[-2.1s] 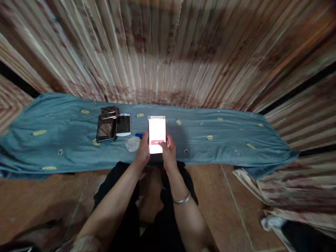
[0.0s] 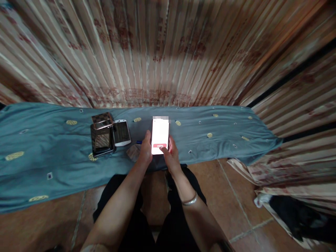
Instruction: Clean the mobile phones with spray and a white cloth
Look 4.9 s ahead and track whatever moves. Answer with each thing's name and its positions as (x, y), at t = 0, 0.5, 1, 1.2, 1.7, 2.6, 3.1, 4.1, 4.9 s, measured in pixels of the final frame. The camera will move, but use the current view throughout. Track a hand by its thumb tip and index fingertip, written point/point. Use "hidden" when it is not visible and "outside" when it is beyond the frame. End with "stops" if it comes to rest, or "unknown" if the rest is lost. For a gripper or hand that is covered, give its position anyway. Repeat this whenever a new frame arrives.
large touchscreen smartphone: (160, 135) (161, 135) (161, 136) (159, 135) (157, 133) (156, 133) (167, 136) (216, 134) (232, 128)
left hand: (149, 131)/(159, 129) (149, 131)/(158, 129) (148, 130)/(159, 129) (146, 129)/(157, 128) (145, 128)/(157, 126) (147, 130)/(159, 128) (160, 131)/(166, 135) (165, 136)/(167, 137) (168, 142)/(169, 141)

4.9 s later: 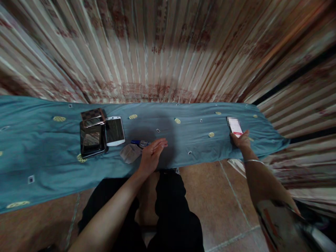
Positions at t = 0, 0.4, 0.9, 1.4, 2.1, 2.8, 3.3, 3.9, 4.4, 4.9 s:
white cloth: (131, 153) (131, 153) (131, 153) (131, 153) (137, 149) (140, 143) (140, 147) (129, 141) stops
small spray bottle with blue cap: (141, 143) (141, 143) (141, 143) (142, 143) (143, 143) (158, 137) (152, 138) (148, 139) (140, 147) (142, 148)
left hand: (165, 143)/(166, 141) (164, 143)/(166, 141) (163, 145)/(164, 143) (145, 145)/(149, 142) (132, 150)/(134, 142) (140, 141)/(136, 140) (142, 144)/(143, 140) (127, 137)/(132, 138) (129, 137)/(135, 137) (128, 138)/(133, 141)
right hand: (230, 134)/(247, 131) (231, 133)/(248, 133) (224, 138)/(239, 134) (171, 138)/(173, 127) (144, 146)/(143, 142) (155, 127)/(154, 127) (148, 132)/(147, 131) (148, 128)/(143, 131) (136, 145)/(134, 130) (137, 147)/(135, 135)

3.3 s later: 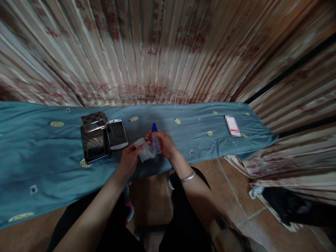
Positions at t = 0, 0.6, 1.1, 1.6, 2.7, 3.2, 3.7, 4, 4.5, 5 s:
white cloth: (145, 148) (134, 143) (133, 142) (133, 143) (135, 144) (136, 144) (138, 145) (139, 143) (141, 142) (142, 141)
small spray bottle with blue cap: (156, 139) (154, 141) (147, 149) (148, 150) (150, 148) (153, 146) (149, 155) stops
left hand: (147, 146)/(146, 142) (131, 139)/(135, 140) (133, 139)/(139, 139) (132, 140)/(137, 143) (131, 140)/(136, 141) (130, 140)/(133, 140) (130, 139)/(136, 139) (130, 140)/(135, 138) (112, 147)/(91, 130) (107, 150)/(88, 132)
right hand: (151, 133)/(150, 132) (152, 130)/(146, 133) (142, 147)/(138, 132) (142, 149)/(138, 137) (145, 147)/(142, 134) (150, 146)/(152, 133) (143, 138)/(144, 147) (142, 139)/(147, 147) unknown

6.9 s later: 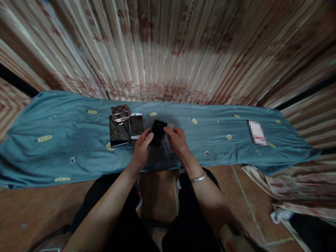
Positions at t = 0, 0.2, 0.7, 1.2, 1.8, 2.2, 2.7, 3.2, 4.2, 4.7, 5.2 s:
white cloth: (169, 130) (168, 130) (163, 132) (155, 127) (154, 127) (151, 129) (153, 128) (154, 128) (159, 126) (161, 125) (149, 130)
small black phone: (158, 133) (155, 135) (156, 136) (154, 140) (153, 141) (151, 141) (152, 140) (154, 139) (157, 137) (157, 138) (151, 135)
right hand: (163, 127)/(165, 130) (162, 128)/(164, 131) (164, 131)/(161, 129) (160, 136)/(153, 125) (159, 139)/(150, 126) (158, 140)/(148, 130) (159, 139)/(151, 130) (161, 139)/(153, 129) (166, 135)/(158, 124) (166, 135)/(160, 124) (156, 141)/(147, 130)

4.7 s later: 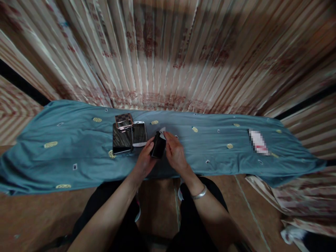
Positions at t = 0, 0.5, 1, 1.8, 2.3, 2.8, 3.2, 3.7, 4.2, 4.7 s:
white cloth: (163, 133) (151, 138) (148, 140) (157, 135) (150, 138) (160, 130) (165, 129) (161, 133) (162, 134) (164, 132)
small black phone: (158, 146) (153, 143) (152, 140) (158, 143) (154, 137) (156, 139) (159, 140) (155, 137) (156, 137) (162, 145)
left hand: (154, 142)/(157, 137) (150, 140)/(151, 135) (148, 140)/(147, 132) (156, 139)/(156, 135) (150, 141)/(148, 133) (152, 137)/(152, 133) (154, 138)/(154, 133) (150, 135)/(151, 132) (150, 134)/(152, 131) (158, 140)/(159, 136)
right hand: (167, 143)/(161, 132) (157, 148)/(149, 138) (155, 151)/(145, 140) (162, 147)/(154, 135) (155, 151)/(147, 139) (164, 144)/(160, 129) (168, 139)/(164, 127) (164, 143)/(160, 133) (166, 143)/(161, 133) (169, 141)/(164, 129)

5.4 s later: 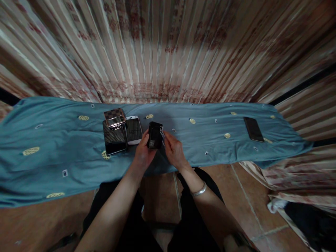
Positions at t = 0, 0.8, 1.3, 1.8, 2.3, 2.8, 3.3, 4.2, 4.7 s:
white cloth: (162, 132) (154, 138) (155, 135) (161, 129) (158, 132) (151, 140) (154, 139) (158, 138) (158, 138)
small black phone: (155, 135) (151, 134) (154, 136) (158, 142) (154, 137) (153, 134) stops
left hand: (149, 133)/(150, 129) (146, 133)/(146, 129) (149, 135)/(149, 130) (155, 137)/(156, 133) (149, 134)/(150, 130) (149, 135)/(148, 131) (152, 135)/(151, 131) (149, 132)/(153, 129) (154, 134)/(154, 132)
right hand: (165, 140)/(158, 130) (160, 148)/(151, 138) (159, 147)/(151, 135) (164, 143)/(158, 128) (162, 145)/(156, 133) (156, 146)/(149, 141) (154, 145)/(152, 137) (159, 143)/(157, 137) (159, 144)/(155, 138)

